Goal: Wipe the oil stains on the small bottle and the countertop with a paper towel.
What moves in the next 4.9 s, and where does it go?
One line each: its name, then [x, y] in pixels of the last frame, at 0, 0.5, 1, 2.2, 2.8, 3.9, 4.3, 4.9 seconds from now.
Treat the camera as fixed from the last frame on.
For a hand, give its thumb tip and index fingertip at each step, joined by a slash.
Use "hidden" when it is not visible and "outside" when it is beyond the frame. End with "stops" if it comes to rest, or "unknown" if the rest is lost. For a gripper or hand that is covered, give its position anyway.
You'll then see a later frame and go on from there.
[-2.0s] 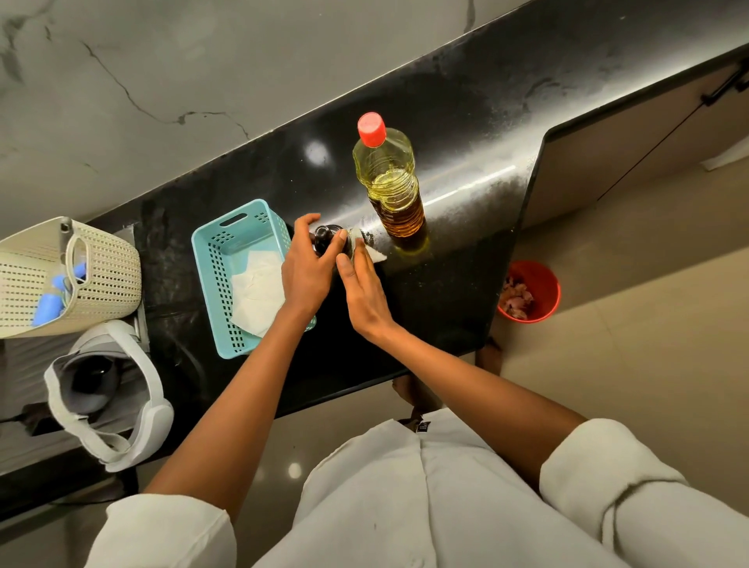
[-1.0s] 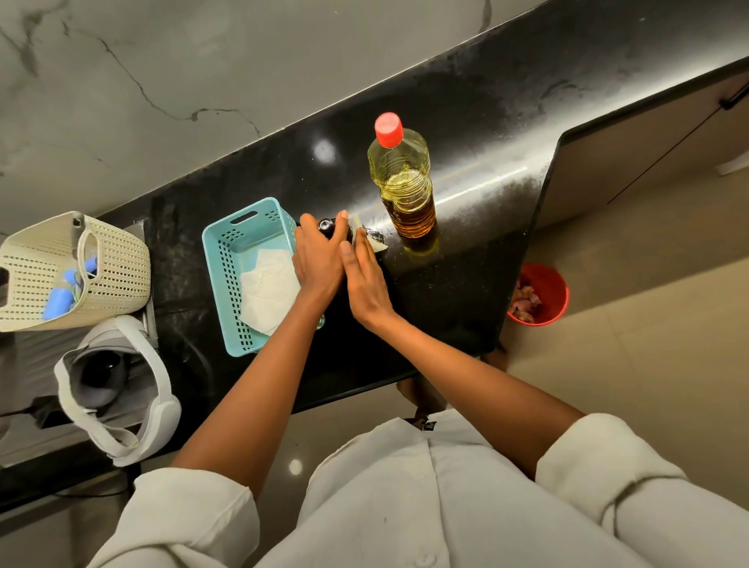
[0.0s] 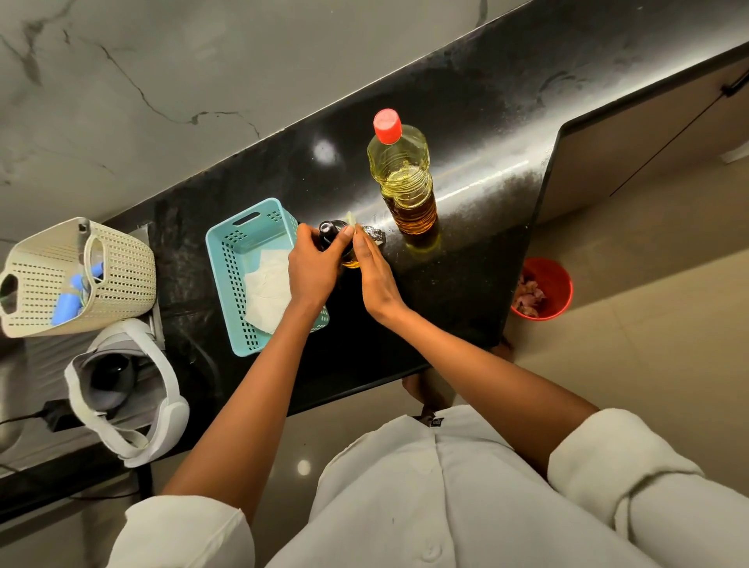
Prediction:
folded white paper towel: [353, 225] [364, 227] [382, 256] [365, 244] [362, 246] hidden hidden [374, 249]
left hand: [348, 224]/[325, 244] [351, 221]/[336, 236] [371, 248]/[331, 234] [364, 253]/[333, 236] [359, 261]/[330, 239] [359, 257]/[330, 233] [361, 257]/[331, 232] [367, 259]/[337, 234]
right hand: [353, 237]/[356, 226] [347, 251]/[357, 231] [389, 250]/[386, 251] [372, 242]/[361, 237] [373, 214]/[342, 245] [367, 210]/[332, 242] [376, 223]/[333, 248] [384, 226]/[350, 251]

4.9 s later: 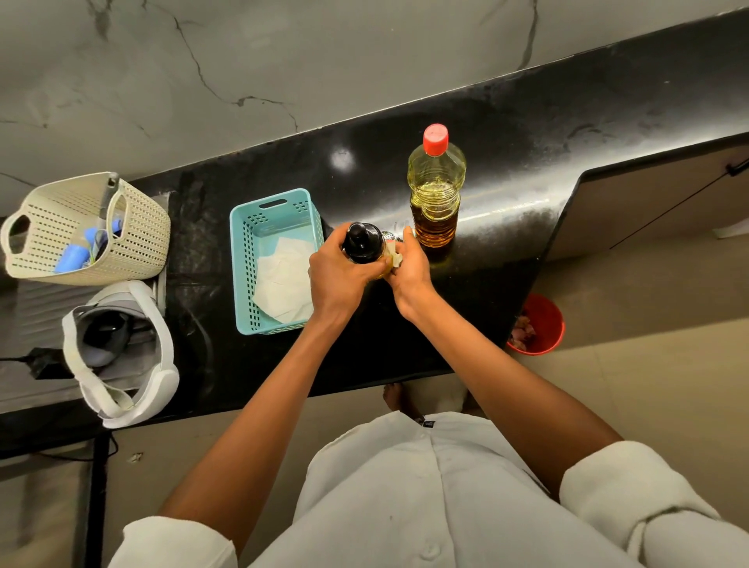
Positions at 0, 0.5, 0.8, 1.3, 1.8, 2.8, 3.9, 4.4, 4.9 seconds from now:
small oil bottle with black cap: [364, 245] [360, 253] [369, 286] [369, 302] [369, 307] stops
large oil bottle with red cap: [435, 190] [435, 190] [435, 190] [435, 190] [435, 190] [435, 190] [430, 189] [445, 284] [428, 318]
folded white paper towel: [393, 253] [392, 280] [420, 276] [404, 274] [417, 271] [406, 277] [430, 268] [451, 244] [450, 238]
left hand: [389, 259]/[364, 231] [386, 267]/[363, 243] [394, 298]/[370, 271] [391, 316]/[368, 286] [396, 326]/[355, 282] [394, 308]/[366, 269] [455, 201]/[426, 181] [474, 304]/[437, 265] [451, 327]/[415, 294]
right hand: [407, 233]/[370, 251] [401, 277]/[391, 274] [429, 271]/[426, 271] [412, 270]/[416, 264] [423, 267]/[434, 262] [421, 283]/[418, 280] [442, 280]/[438, 274] [462, 253]/[461, 249] [465, 250]/[452, 236]

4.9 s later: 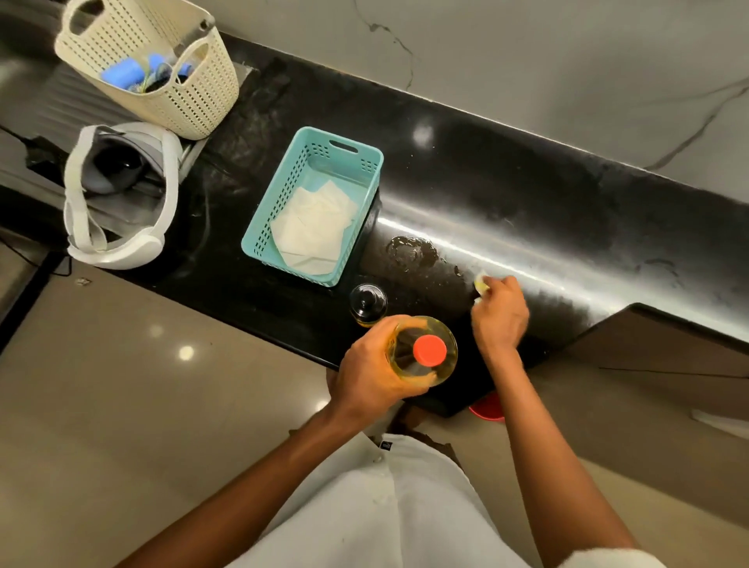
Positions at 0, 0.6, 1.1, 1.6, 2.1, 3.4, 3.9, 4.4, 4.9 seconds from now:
large oil bottle with red cap: [421, 351] [416, 349] [417, 348] [417, 346] [414, 345] [410, 344] [411, 344] [409, 346] [396, 343]
folded white paper towel: [482, 283] [398, 223] [465, 234] [464, 250] [427, 291] [427, 285] [433, 288] [469, 252] [481, 271]
left hand: [436, 372]/[423, 322] [429, 373]/[415, 317] [429, 372]/[415, 317] [429, 374]/[415, 318] [427, 378]/[413, 318] [426, 379]/[411, 319] [427, 378]/[411, 317] [423, 377]/[408, 319] [410, 375]/[403, 321]
right hand: [489, 303]/[485, 283] [413, 244]/[403, 234] [468, 260]/[459, 247] [483, 278]/[467, 258] [450, 306]/[440, 290] [429, 289]/[437, 283] [434, 297]/[435, 296] [478, 261]/[471, 258] [494, 279]/[488, 273]

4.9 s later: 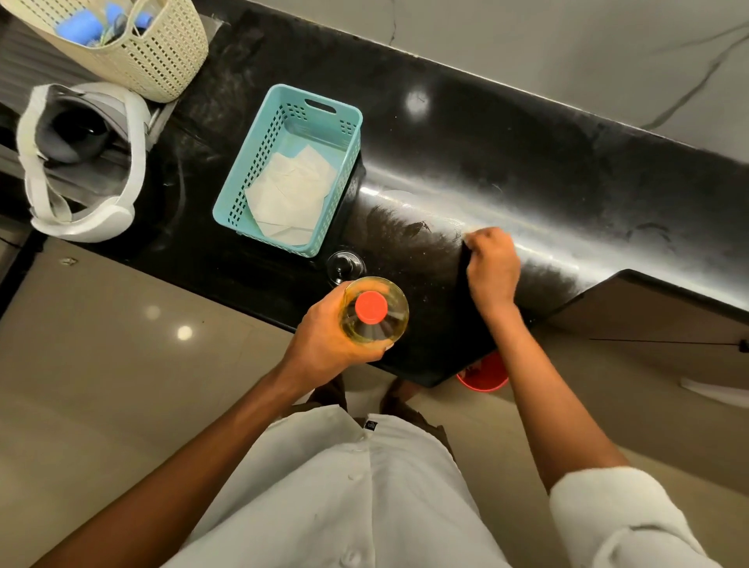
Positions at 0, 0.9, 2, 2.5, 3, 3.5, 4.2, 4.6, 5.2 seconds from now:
folded white paper towel: [467, 239] [403, 241] [421, 265] [444, 257] [478, 228] [367, 244] [371, 202] [398, 217] [381, 239]
right hand: [480, 246]/[473, 240] [420, 268]/[407, 247] [440, 308]/[428, 277] [457, 289]/[449, 263] [478, 249]/[471, 233] [391, 261]/[371, 251] [390, 227]/[375, 217] [423, 236]/[396, 217] [408, 247]/[389, 233]

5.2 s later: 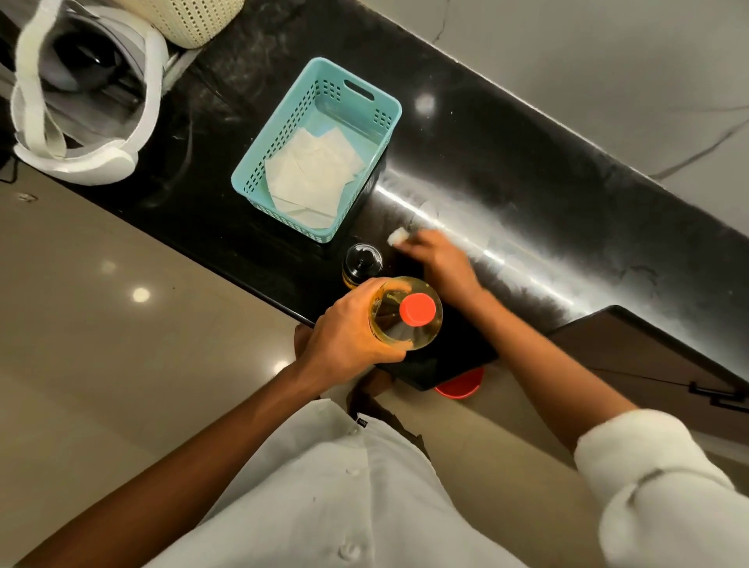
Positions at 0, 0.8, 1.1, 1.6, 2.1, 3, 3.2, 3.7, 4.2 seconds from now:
folded white paper towel: [398, 237] [479, 204] [435, 302] [441, 290] [554, 306] [462, 261] [467, 219] [479, 177] [507, 274]
right hand: [423, 250]/[406, 232] [475, 227]/[469, 220] [449, 333]/[435, 308] [445, 328]/[441, 302] [555, 326]/[548, 314] [476, 287]/[469, 262] [456, 245]/[450, 225] [479, 196]/[477, 186] [515, 303]/[511, 279]

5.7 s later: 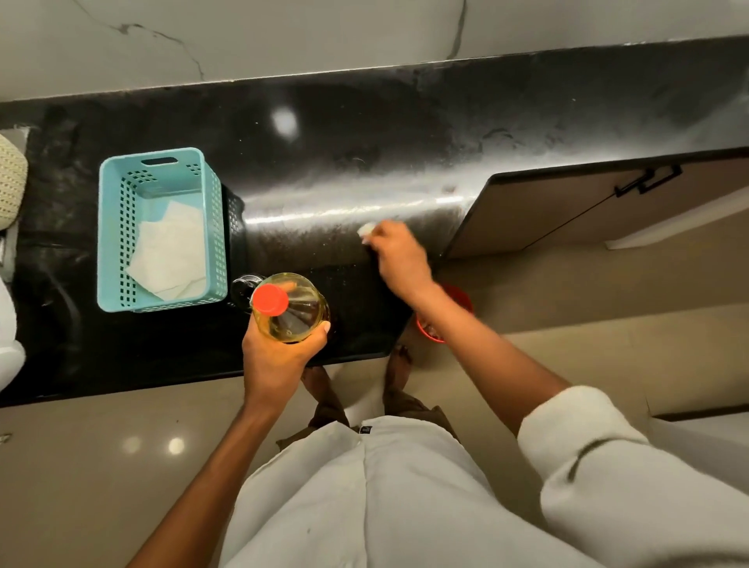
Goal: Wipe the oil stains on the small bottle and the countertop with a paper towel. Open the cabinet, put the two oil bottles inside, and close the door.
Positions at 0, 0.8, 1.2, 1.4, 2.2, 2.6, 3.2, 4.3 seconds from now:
large oil bottle with red cap: [288, 308] [316, 275] [322, 278] [322, 278] [322, 278] [322, 278] [322, 278] hidden
folded white paper towel: [367, 231] [423, 284] [439, 302] [449, 301] [500, 295] [519, 293] hidden hidden
left hand: [326, 326]/[294, 299] [347, 292]/[316, 265] [404, 344]/[399, 318] [455, 311]/[457, 289] [500, 308]/[506, 318] [487, 298]/[497, 299] [475, 325]/[468, 329] unknown
right hand: [380, 246]/[375, 242] [425, 291]/[421, 281] [447, 302]/[442, 293] [456, 301]/[452, 291] [502, 316]/[506, 296] [530, 302]/[532, 294] [476, 296]/[479, 292] unknown

